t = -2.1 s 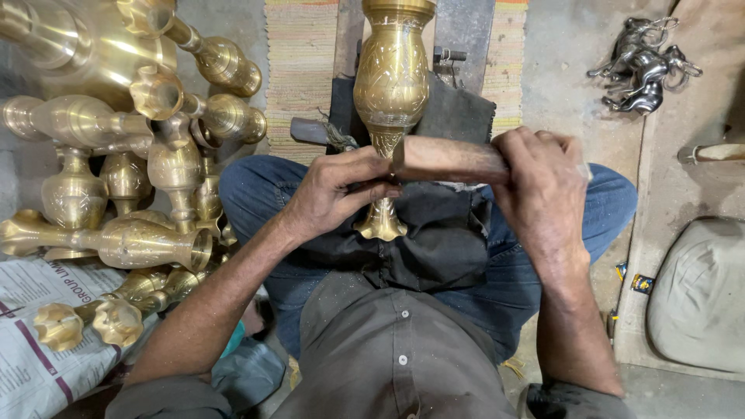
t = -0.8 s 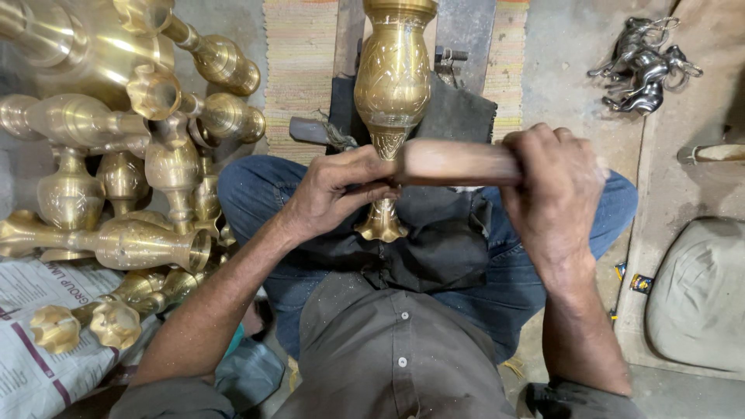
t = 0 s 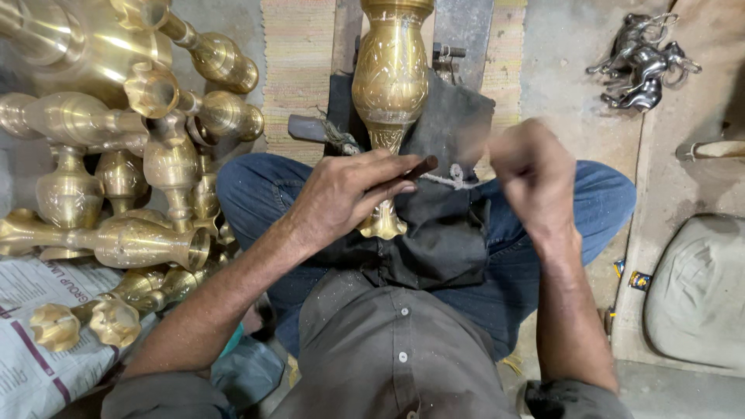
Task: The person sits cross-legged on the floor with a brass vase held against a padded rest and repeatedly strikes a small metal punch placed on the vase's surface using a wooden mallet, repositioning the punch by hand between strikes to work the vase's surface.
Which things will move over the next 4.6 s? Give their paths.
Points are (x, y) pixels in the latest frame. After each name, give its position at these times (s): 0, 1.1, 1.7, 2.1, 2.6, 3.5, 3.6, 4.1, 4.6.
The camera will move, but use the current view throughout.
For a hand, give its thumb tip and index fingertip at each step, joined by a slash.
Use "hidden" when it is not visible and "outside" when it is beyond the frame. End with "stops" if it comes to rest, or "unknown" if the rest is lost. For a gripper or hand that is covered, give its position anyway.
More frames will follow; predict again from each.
wooden mallet: (501, 149) (505, 152) (490, 169) (478, 80) (459, 40) (478, 146) (482, 146) (489, 147) (507, 135)
small metal punch: (417, 170) (392, 171) (360, 153) (337, 141) (344, 156) (411, 172) stops
left hand: (409, 193)/(418, 160) (387, 192)/(401, 164) (393, 200)/(405, 170) (353, 159)/(347, 129) (358, 176)/(354, 147) (411, 198)/(405, 174) (411, 196)/(406, 166) (408, 203)/(409, 171) (405, 202)/(409, 166)
right hand: (504, 157)/(504, 145) (501, 153)/(511, 130) (505, 170)/(503, 145) (449, 120)/(493, 53) (407, 102)/outside (485, 169)/(487, 128) (486, 165)/(494, 133) (479, 153)/(494, 137) (486, 152)/(501, 135)

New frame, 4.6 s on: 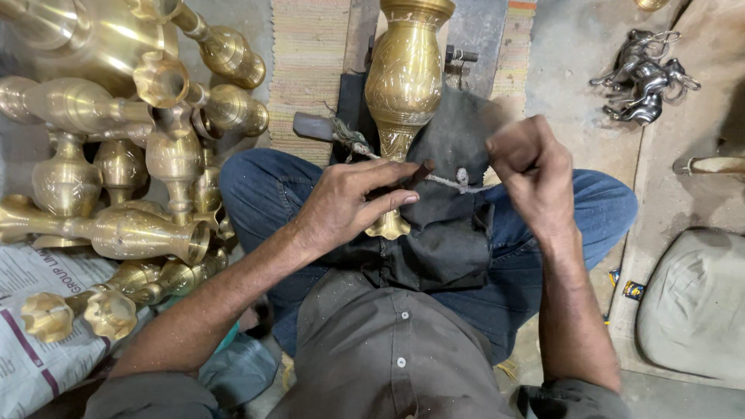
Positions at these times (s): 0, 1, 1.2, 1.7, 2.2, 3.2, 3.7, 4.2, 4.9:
wooden mallet: (512, 142) (489, 159) (487, 160) (496, 152) (498, 140) (492, 144) (505, 132) (498, 131) (503, 114)
right hand: (491, 158)/(506, 142) (499, 167)/(504, 145) (493, 156)/(509, 146) (495, 165)/(510, 141) (491, 167)/(504, 146) (500, 158)/(512, 133) (500, 151)/(522, 132) (495, 162)/(504, 137) (499, 162)/(505, 129)

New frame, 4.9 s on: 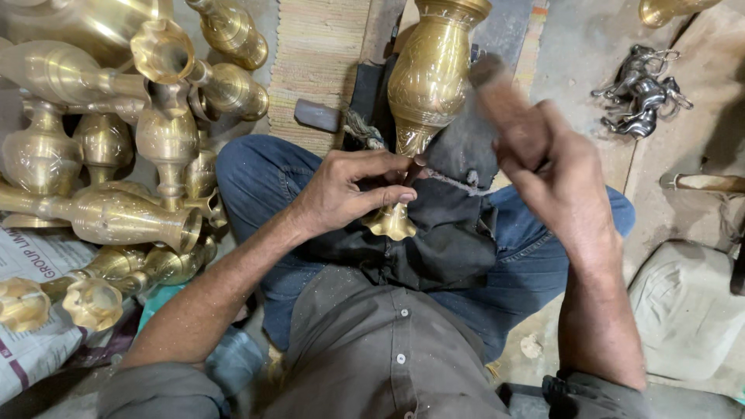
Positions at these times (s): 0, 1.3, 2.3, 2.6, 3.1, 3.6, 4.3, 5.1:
wooden mallet: (514, 119) (502, 148) (504, 134) (502, 146) (513, 129) (495, 141) (494, 145) (488, 142)
small metal punch: (413, 171) (411, 170) (412, 168) (408, 171) (406, 166) (406, 168) (403, 171) (381, 158)
right hand: (506, 166)/(515, 133) (508, 158)/(523, 132) (508, 164)/(519, 134) (515, 152)/(528, 127) (509, 148)/(534, 127) (509, 162)/(518, 124) (511, 155)/(520, 125) (509, 153)/(507, 119)

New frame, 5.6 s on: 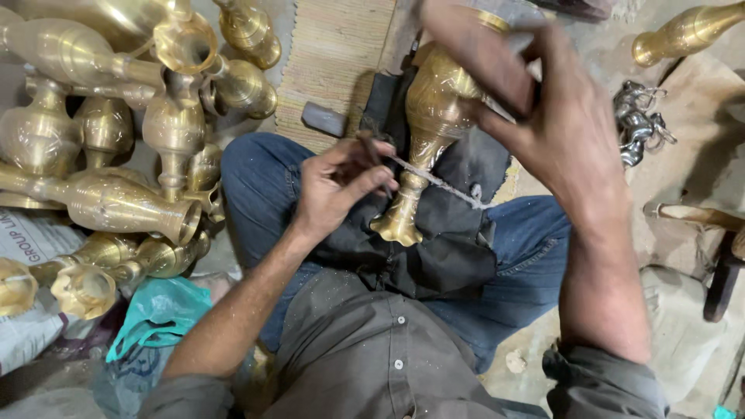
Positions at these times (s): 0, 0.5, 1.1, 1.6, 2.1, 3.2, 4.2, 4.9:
wooden mallet: (495, 68) (506, 59) (495, 70) (488, 146) (504, 156) (498, 153) (491, 170) (490, 168)
small metal punch: (374, 157) (390, 167) (407, 173) (422, 183) (419, 180) (418, 181) (400, 183) (400, 184)
left hand: (381, 174)/(386, 150) (396, 189)/(394, 156) (414, 194)/(412, 160) (417, 202)/(419, 172) (415, 201)/(413, 168) (411, 201)/(414, 165) (410, 203)/(407, 178) (411, 204)/(407, 179)
right hand: (464, 118)/(518, 39) (451, 92)/outside (436, 128)/(496, 2) (486, 172)/(499, 125) (501, 172)/(520, 148) (494, 173)/(515, 152) (498, 175)/(514, 157) (498, 169)/(513, 151)

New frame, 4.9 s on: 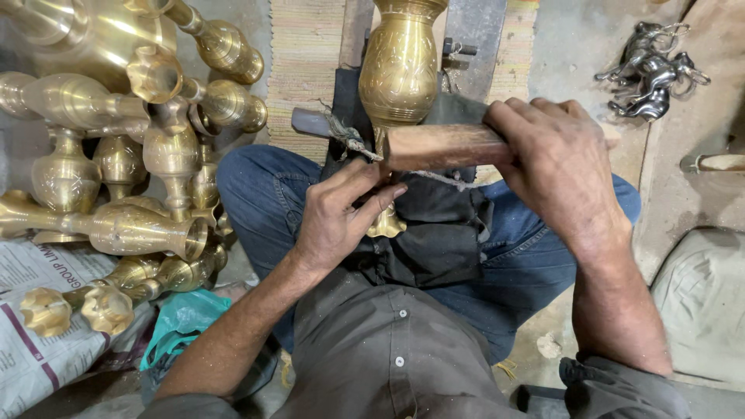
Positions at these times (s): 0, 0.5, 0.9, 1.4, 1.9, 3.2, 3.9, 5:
wooden mallet: (480, 145) (482, 130) (479, 145) (477, 136) (481, 124) (474, 134) (479, 124) (466, 140)
right hand: (489, 145)/(499, 124) (491, 145)/(502, 119) (493, 153)/(497, 124) (490, 143)/(503, 119) (477, 146)/(492, 121) (484, 141)/(496, 117) (490, 142)/(497, 112) (478, 146)/(483, 117)

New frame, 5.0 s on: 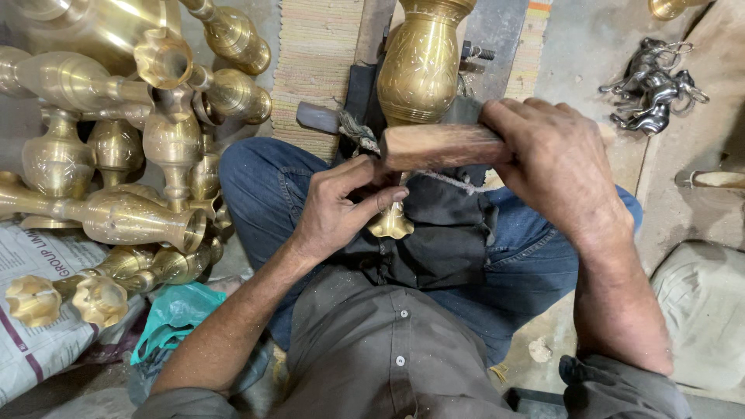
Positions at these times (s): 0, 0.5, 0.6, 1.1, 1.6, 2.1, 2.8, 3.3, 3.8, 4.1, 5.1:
wooden mallet: (475, 145) (481, 124) (471, 144) (474, 144) (482, 138) (504, 133) (488, 85) (480, 53) (465, 98) (483, 125) (489, 118)
small metal punch: (393, 177) (394, 168) (394, 176) (390, 175) (390, 173) (414, 178) (353, 153) (370, 153) (385, 170) stops
left hand: (402, 198)/(398, 176) (398, 196)/(400, 167) (400, 196)/(395, 174) (398, 196)/(394, 173) (397, 193)/(395, 166) (412, 202)/(410, 168) (373, 172)/(364, 143) (387, 174)/(379, 146) (401, 183)/(388, 158) (400, 184)/(388, 166) (403, 183)/(394, 164)
right hand: (487, 151)/(494, 123) (488, 146)/(504, 113) (488, 154)/(497, 121) (496, 147)/(494, 124) (493, 150)/(498, 120) (498, 164)/(510, 136) (456, 127)/(505, 60) (422, 105)/outside (470, 128)/(473, 67) (487, 123)/(484, 88) (499, 142)/(516, 103)

